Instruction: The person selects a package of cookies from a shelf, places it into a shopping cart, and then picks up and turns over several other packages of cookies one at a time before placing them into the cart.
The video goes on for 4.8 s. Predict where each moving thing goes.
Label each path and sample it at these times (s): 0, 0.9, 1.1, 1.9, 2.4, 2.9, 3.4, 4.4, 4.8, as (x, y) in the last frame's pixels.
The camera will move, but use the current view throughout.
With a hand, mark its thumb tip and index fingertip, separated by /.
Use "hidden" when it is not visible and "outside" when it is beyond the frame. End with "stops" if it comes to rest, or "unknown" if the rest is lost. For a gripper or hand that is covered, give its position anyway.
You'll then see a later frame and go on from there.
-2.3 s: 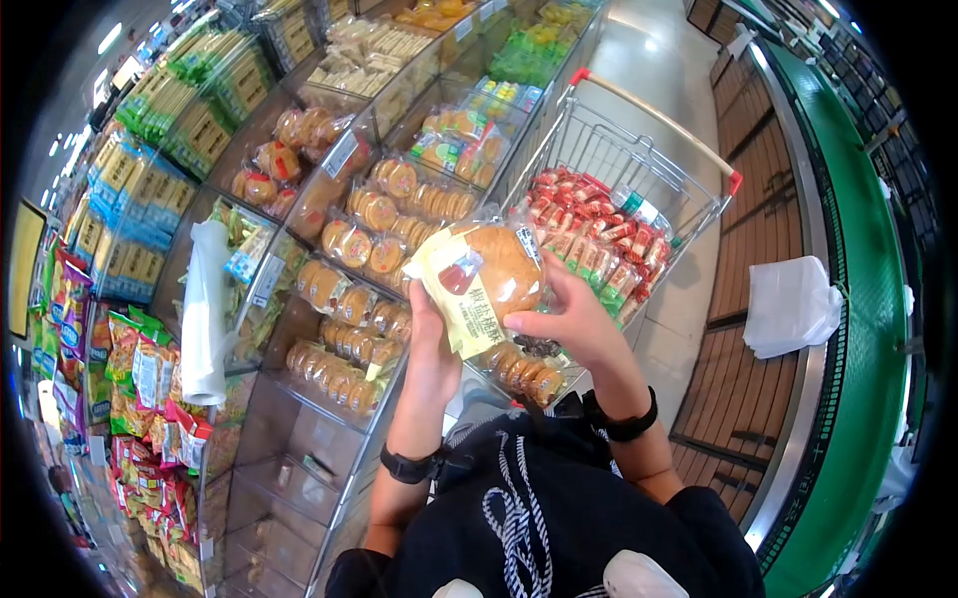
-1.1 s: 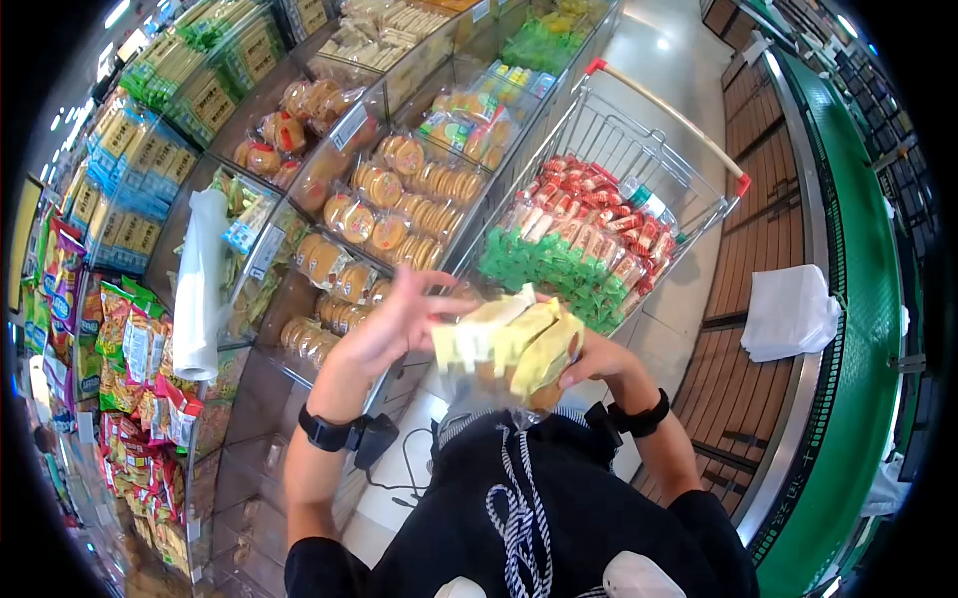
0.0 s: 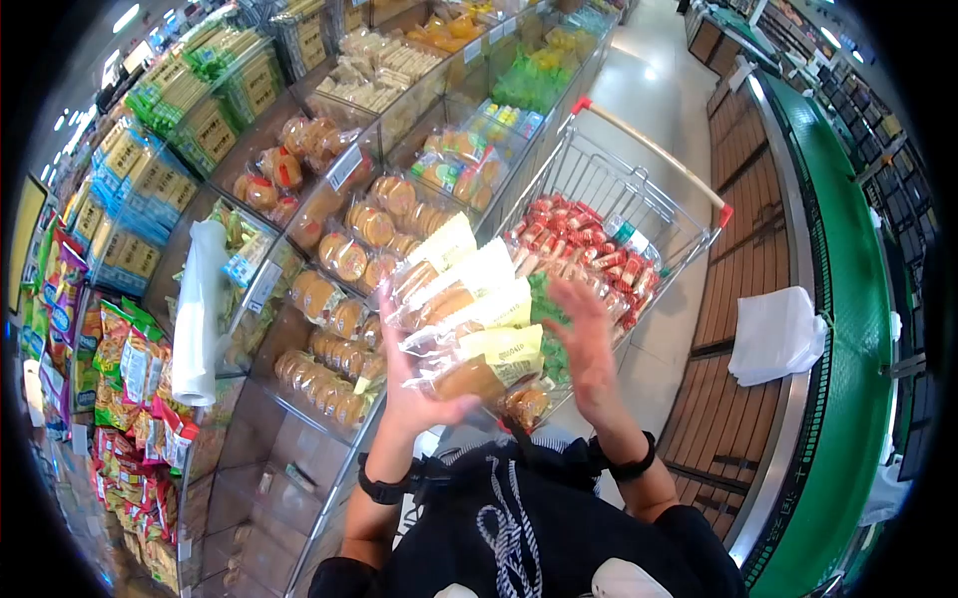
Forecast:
stack of cookie packs with yellow and white labels: (461, 317) (484, 321) (480, 320) (422, 330) (447, 362) (466, 366) (517, 354) (496, 315) (491, 318)
left hand: (479, 402)/(386, 285) (485, 400)/(417, 275) (474, 402)/(411, 281) (410, 401)/(366, 293) (451, 411)/(412, 356) (464, 366)/(455, 360) (514, 346)/(510, 349) (504, 327)/(479, 291) (509, 332)/(481, 293)
right hand: (559, 370)/(565, 289) (542, 342)/(542, 336) (539, 346)/(537, 337) (479, 318)/(471, 287) (480, 324)/(474, 308) (540, 374)/(531, 367) (546, 337)/(541, 341) (569, 362)/(572, 356) (570, 358)/(572, 352)

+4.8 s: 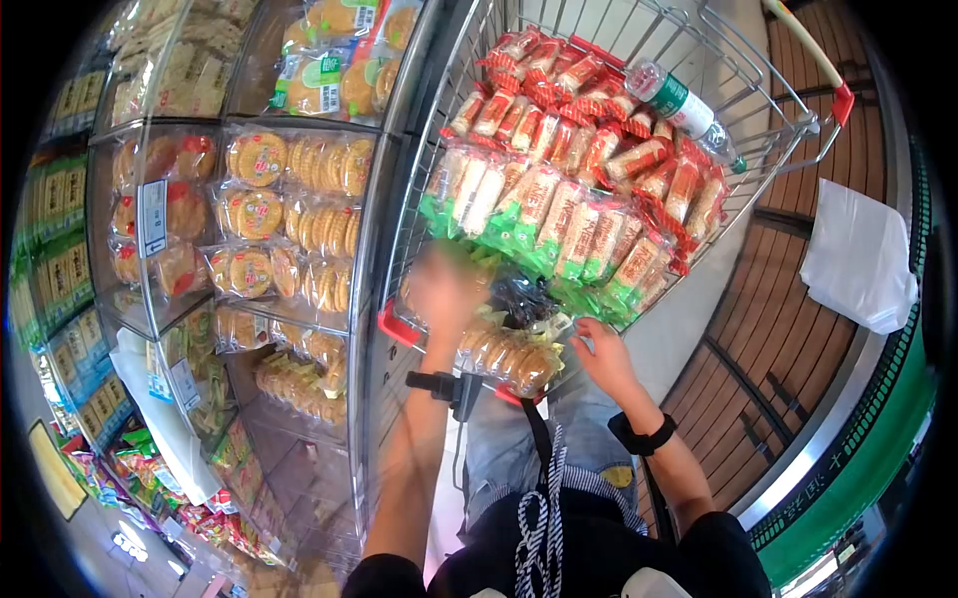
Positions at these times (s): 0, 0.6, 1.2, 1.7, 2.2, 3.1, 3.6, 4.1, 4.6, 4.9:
stack of cookie packs with yellow and white labels: (457, 272) (454, 278) (432, 291) (432, 291) (432, 291) hidden hidden hidden hidden hidden
cookie pack with white label: hidden hidden hidden hidden hidden (252, 562) outside outside outside outside
cookie pack with yellow label: hidden hidden hidden hidden hidden (288, 575) outside outside outside outside
left hand: (485, 291)/(428, 245) (477, 290)/(414, 246) (328, 383)/(317, 374) (301, 339)/(275, 331) (309, 348)/(264, 327) outside/(193, 533) outside outside outside outside
right hand: (576, 340)/(582, 323) (541, 368)/(548, 348) (424, 422)/(425, 400) (411, 438)/(417, 417) (410, 445)/(415, 424) (310, 582)/(311, 534) outside outside outside outside

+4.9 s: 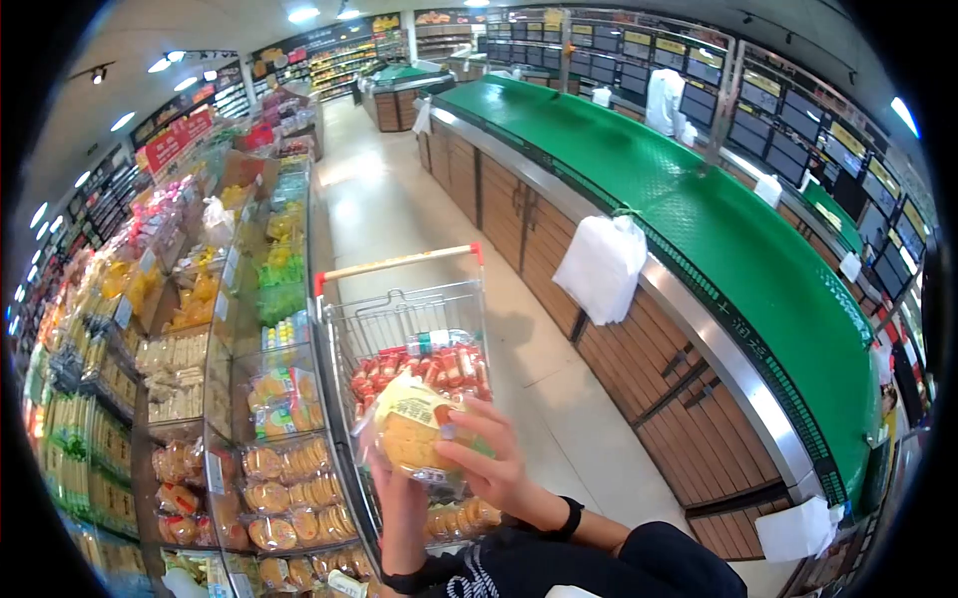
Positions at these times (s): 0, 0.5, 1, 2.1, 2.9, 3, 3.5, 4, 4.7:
cookie pack with white label: (383, 426) (351, 413) (374, 439) (351, 440) (364, 450) (365, 450) (400, 489) (394, 447) (383, 457)
cookie pack with yellow label: (416, 431) (387, 432) (446, 396) (397, 442) (465, 409) (458, 411) (441, 487) (433, 452) (436, 453)
left hand: (397, 444)/(378, 416) (387, 472)/(336, 440) (361, 464)/(333, 448) (379, 465)/(344, 461) (366, 477)/(328, 470) (369, 481)/(333, 473) (386, 478)/(392, 465) (397, 467)/(375, 447) (357, 460)/(360, 447)
right hand: (462, 454)/(440, 442) (456, 457)/(433, 440) (471, 410)/(461, 389) (423, 448)/(442, 431) (475, 404)/(443, 409) (476, 407)/(443, 411) (450, 492)/(425, 452) (449, 445)/(445, 420) (451, 448)/(439, 423)

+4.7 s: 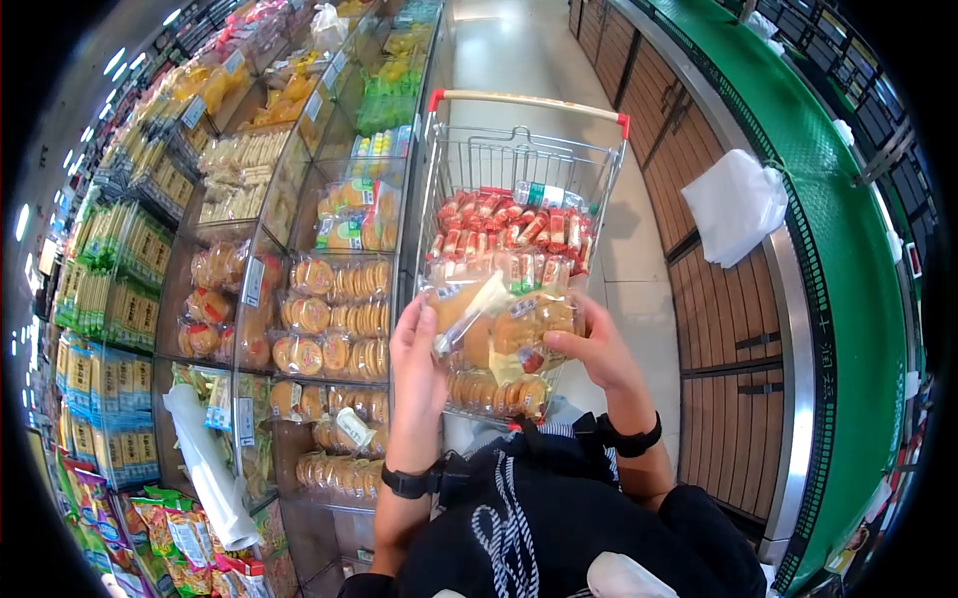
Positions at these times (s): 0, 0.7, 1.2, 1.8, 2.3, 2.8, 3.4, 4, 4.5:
cookie pack with white label: (461, 314) (441, 281) (447, 317) (422, 312) (462, 300) (470, 349) stops
cookie pack with yellow label: (530, 333) (484, 330) (544, 299) (466, 309) (475, 308) (483, 350) (487, 352) stops
left hand: (427, 310)/(436, 292) (420, 313)/(412, 292) (406, 319)/(398, 303) (400, 311)/(410, 288) (480, 327)/(440, 306) (501, 358)/(468, 361) (494, 366)/(466, 353) (368, 453)/(359, 447) (378, 479)/(342, 455)
right hand: (551, 333)/(544, 295) (507, 337)/(499, 310) (576, 282)/(559, 265) (484, 291)/(502, 236) (487, 314)/(474, 264) (494, 344)/(471, 326) (499, 348)/(479, 335) (507, 340)/(498, 332) (493, 377)/(486, 375)

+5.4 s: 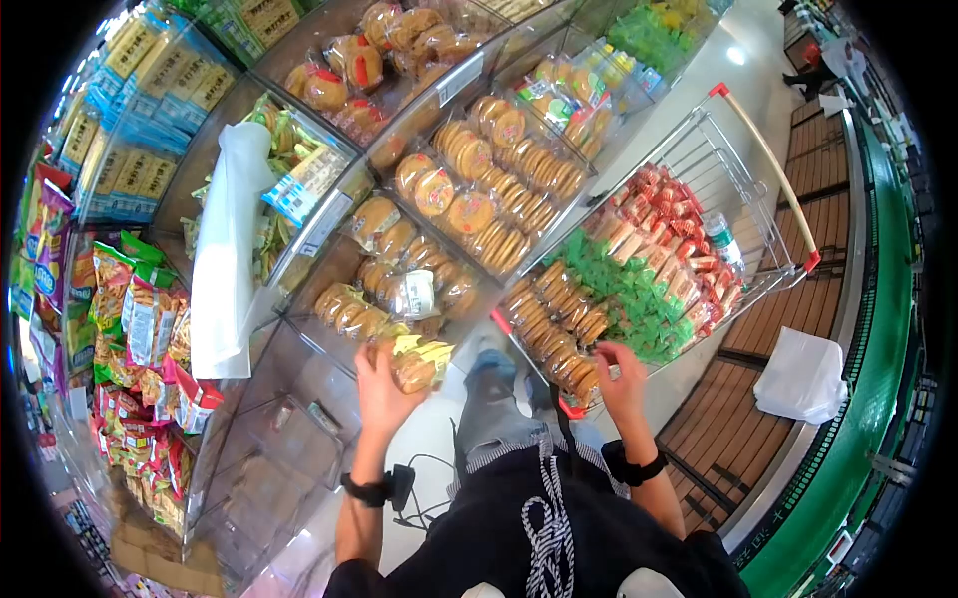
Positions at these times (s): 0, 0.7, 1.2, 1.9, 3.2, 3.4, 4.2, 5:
stack of cookie packs with yellow labels: (410, 362) (641, 353) (696, 353) (697, 402) (699, 408) (667, 409) (552, 354) (655, 401)
left hand: (428, 386)/(389, 342) (624, 414)/(628, 316) (686, 460)/(659, 277) (679, 482)/(686, 311) (682, 504)/(656, 308) (651, 516)/(646, 329) (587, 437)/(495, 299) (659, 483)/(609, 320)
right hand: (598, 357)/(602, 347) (705, 369)/(658, 337) (694, 423)/(753, 348) (719, 514)/(779, 355) (777, 462)/(781, 454) (780, 441)/(777, 439) (616, 435)/(605, 424) (740, 449)/(747, 428)

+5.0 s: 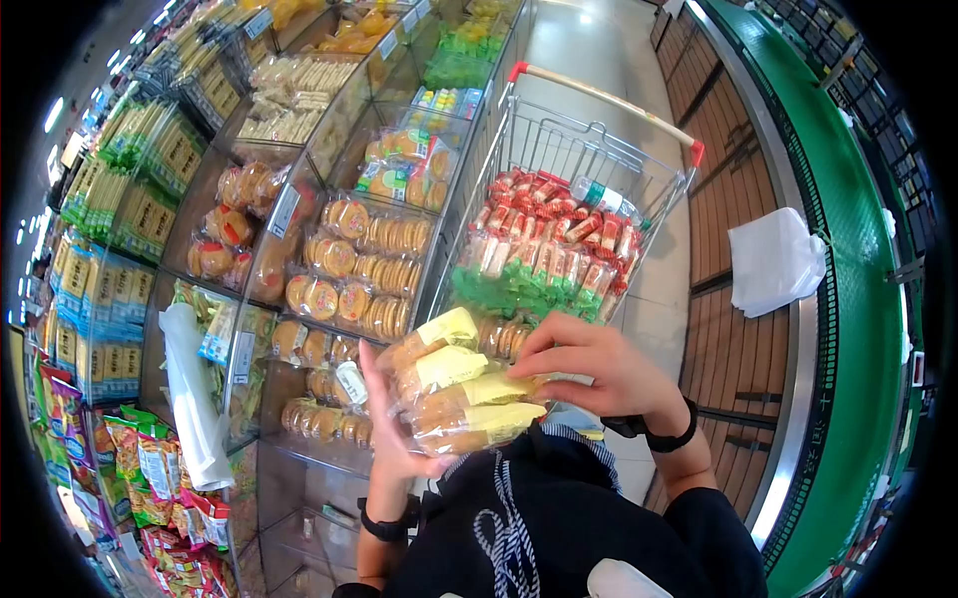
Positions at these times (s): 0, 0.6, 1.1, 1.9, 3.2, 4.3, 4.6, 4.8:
stack of cookie packs with yellow labels: (454, 386) (494, 398) (510, 415) (514, 440) (482, 373) (559, 340) (544, 347) (541, 348)
left hand: (458, 457)/(360, 342) (494, 477)/(392, 354) (505, 481)/(428, 356) (502, 502)/(419, 386) (465, 383)/(449, 353) (565, 359)/(528, 327) (551, 383)/(515, 352) (544, 390)/(508, 366)
right hand: (539, 396)/(522, 372) (550, 397)/(551, 379) (535, 393)/(540, 377) (546, 413)/(528, 385) (638, 292)/(632, 289) (573, 341)/(580, 351) (547, 345)/(561, 356) (549, 354)/(561, 364)

